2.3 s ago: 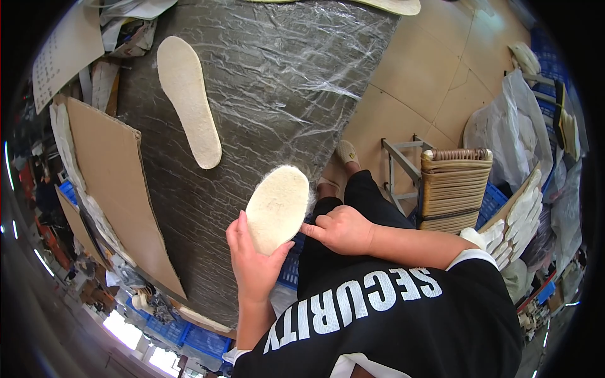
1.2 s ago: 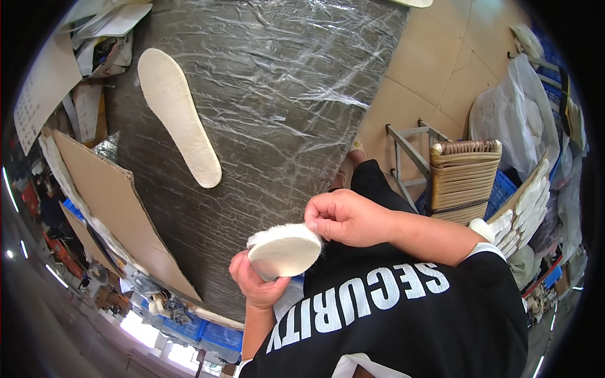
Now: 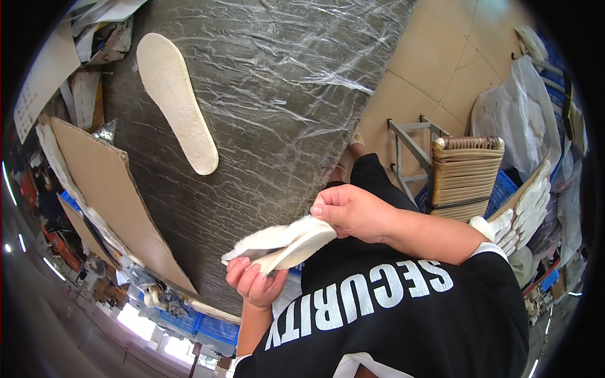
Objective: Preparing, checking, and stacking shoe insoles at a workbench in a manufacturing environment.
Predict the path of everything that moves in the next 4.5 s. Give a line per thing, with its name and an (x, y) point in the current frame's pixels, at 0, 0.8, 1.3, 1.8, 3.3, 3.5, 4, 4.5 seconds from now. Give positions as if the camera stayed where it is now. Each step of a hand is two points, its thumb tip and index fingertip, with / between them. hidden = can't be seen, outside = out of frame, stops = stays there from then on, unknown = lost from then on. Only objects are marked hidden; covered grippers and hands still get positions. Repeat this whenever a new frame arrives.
cream insole with white fleece layer: (281, 246) (285, 238) (286, 223) (284, 214) (246, 196) (251, 197) (263, 207) (250, 233)
left hand: (281, 263)/(263, 272) (288, 258)/(261, 242) (302, 250)/(261, 213) (307, 243)/(263, 198) (273, 215)/(216, 195) (278, 217)/(219, 193) (244, 255)/(246, 247) (252, 254)/(258, 242)
right hand: (308, 210)/(313, 224) (316, 201)/(318, 210) (321, 195)/(324, 180) (324, 175)/(324, 162) (294, 211)/(289, 193) (293, 220)/(286, 203) (274, 245)/(251, 243) (282, 239)/(229, 237)

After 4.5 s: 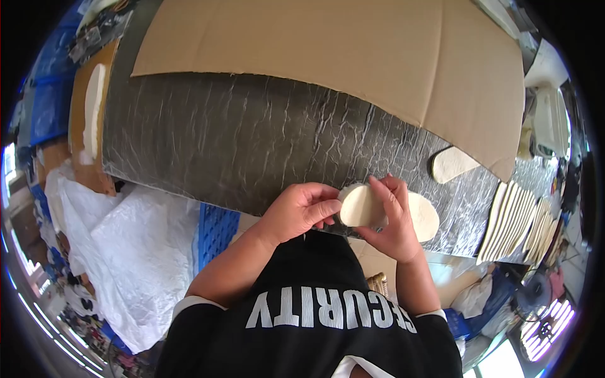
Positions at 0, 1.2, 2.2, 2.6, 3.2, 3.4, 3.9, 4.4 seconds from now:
cream insole with white fleece layer: (386, 210) (391, 206) (391, 205) (390, 207) (376, 213) (375, 213) (371, 215) (366, 220)
left hand: (334, 201)/(341, 200) (341, 186)/(347, 189) (349, 184)/(353, 191) (350, 192)/(353, 195) (326, 222)/(322, 204) (337, 237)/(336, 205) (334, 227)/(343, 207) (339, 204)/(335, 211)
right hand: (360, 229)/(368, 180) (371, 224)/(383, 181) (368, 225)/(379, 180) (364, 225)/(376, 182) (338, 238)/(339, 227) (336, 241)/(338, 231) (330, 241)/(337, 245) (330, 252)/(336, 254)

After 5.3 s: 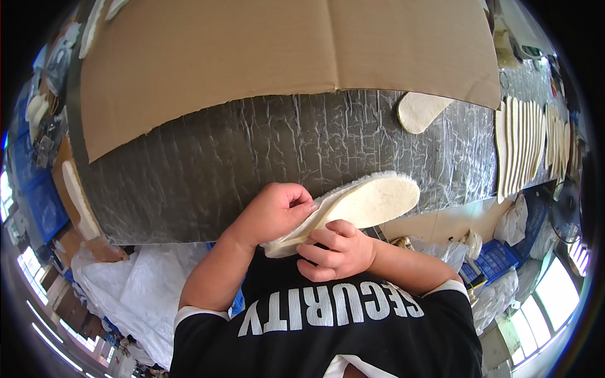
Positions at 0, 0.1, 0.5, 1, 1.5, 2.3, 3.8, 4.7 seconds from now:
cream insole with white fleece layer: (340, 210) (339, 210) (338, 212) (338, 214) (332, 215) (334, 215) (330, 274) (343, 282)
left hand: (313, 207)/(309, 211) (315, 209)/(311, 213) (319, 214)/(314, 219) (313, 218)/(312, 221) (295, 221)/(294, 223) (320, 208)/(318, 212) (324, 272)/(331, 277) (329, 286)/(341, 288)
right hand: (310, 261)/(303, 268) (311, 261)/(306, 267) (313, 262)/(312, 267) (313, 260)/(315, 256) (339, 209)/(338, 197) (348, 220)/(370, 218) (338, 255)/(323, 257) (352, 288)/(345, 277)

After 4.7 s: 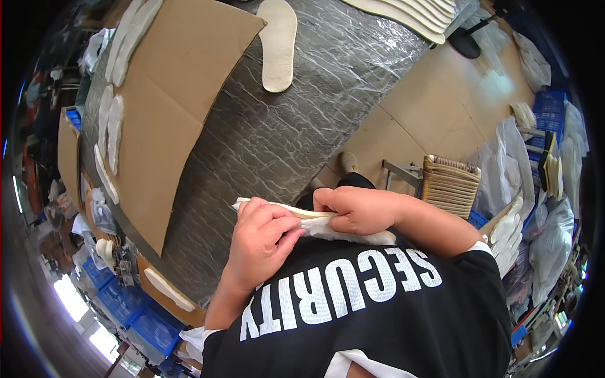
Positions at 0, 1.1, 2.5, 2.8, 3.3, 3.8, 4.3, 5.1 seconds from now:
cream insole with white fleece layer: (312, 222) (313, 227) (309, 228) (309, 230) (304, 230) (305, 227) (301, 229) (291, 224)
left hand: (298, 230)/(295, 224) (304, 228)/(300, 226) (294, 235)/(289, 236) (300, 237)/(294, 236) (297, 239)/(291, 232) (295, 232)/(289, 231) (286, 232)/(281, 222) (271, 234)/(261, 217)
right hand: (333, 224)/(324, 219) (321, 235)/(324, 219) (332, 234)/(329, 222) (317, 236)/(321, 222) (317, 234)/(324, 221) (317, 231)/(321, 219) (322, 226)/(316, 219) (312, 225)/(323, 218)

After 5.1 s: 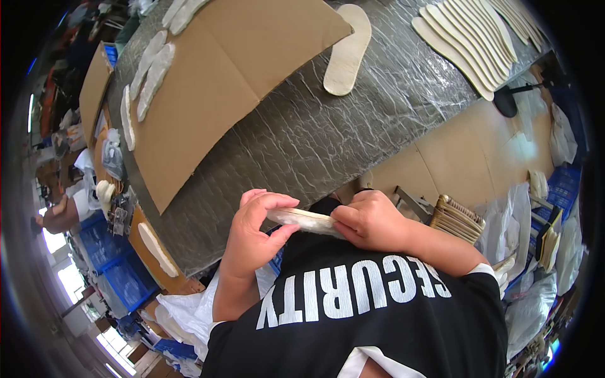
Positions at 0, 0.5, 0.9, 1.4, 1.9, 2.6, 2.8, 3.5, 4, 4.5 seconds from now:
cream insole with white fleece layer: (317, 222) (317, 223) (325, 226) (328, 231) (329, 228) (331, 208) (328, 208) (330, 226) stops
left hand: (295, 226)/(292, 207) (302, 229)/(296, 216) (304, 228)/(307, 226) (312, 222)/(305, 225) (313, 217)/(310, 218) (325, 221)/(298, 188) (306, 214)/(284, 201) (305, 220)/(292, 215) (303, 225)/(301, 221) (307, 228)/(304, 228)
right hand: (335, 228)/(347, 224) (338, 226)/(349, 221) (342, 224)/(348, 220) (344, 229)/(353, 223) (338, 231)/(346, 221) (343, 204)/(348, 200) (345, 209)/(350, 203) (347, 221)/(360, 216) (344, 228)/(358, 221) (344, 224)/(352, 219)

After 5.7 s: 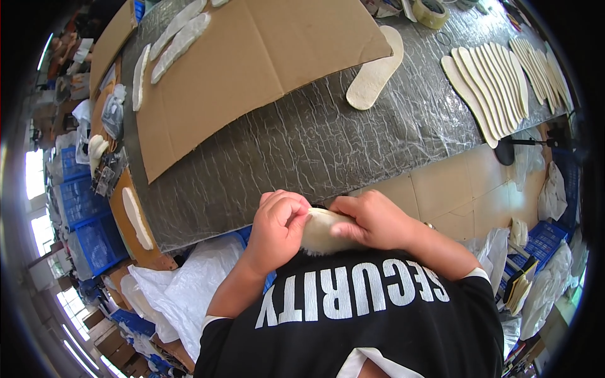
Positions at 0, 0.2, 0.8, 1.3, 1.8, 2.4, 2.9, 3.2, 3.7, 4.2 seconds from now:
cream insole with white fleece layer: (327, 232) (339, 211) (324, 185) (309, 188) (306, 187) (311, 168) (315, 172) (316, 171) (322, 173) (308, 224)
left hand: (305, 214)/(300, 215) (302, 207)/(286, 173) (285, 198)/(277, 188) (284, 197)/(276, 181) (286, 198)/(278, 179) (292, 192)/(287, 182) (314, 180)/(309, 181) (316, 180)/(313, 184) (319, 190)/(322, 191) (301, 219)/(305, 212)
right hand: (332, 223)/(343, 221) (329, 184)/(332, 189) (347, 186)/(325, 170) (359, 207)/(330, 183) (354, 208)/(328, 181) (342, 183)/(355, 161) (319, 179)/(322, 170) (320, 177)/(319, 173) (333, 177)/(331, 178) (322, 238)/(305, 213)

